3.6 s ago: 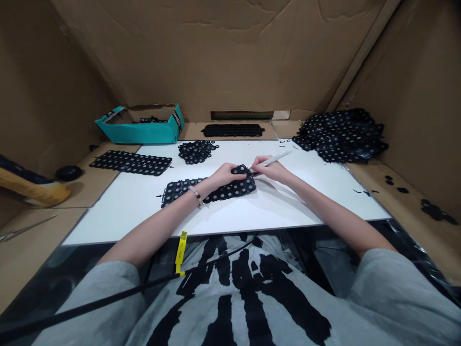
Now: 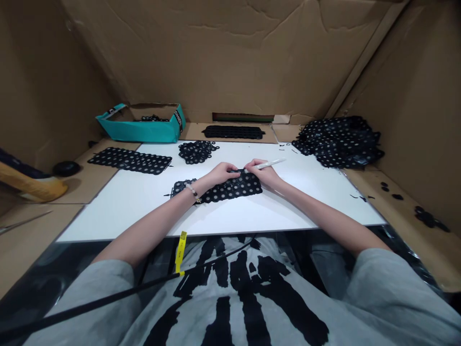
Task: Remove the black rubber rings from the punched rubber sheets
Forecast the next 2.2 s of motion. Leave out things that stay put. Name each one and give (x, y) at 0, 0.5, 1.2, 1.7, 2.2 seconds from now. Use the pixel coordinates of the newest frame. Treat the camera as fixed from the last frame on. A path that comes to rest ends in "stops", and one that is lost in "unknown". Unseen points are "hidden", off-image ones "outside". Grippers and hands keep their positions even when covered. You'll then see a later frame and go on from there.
white pen-shaped craft knife: (267, 164) (262, 168) (263, 171) (260, 171) (263, 168)

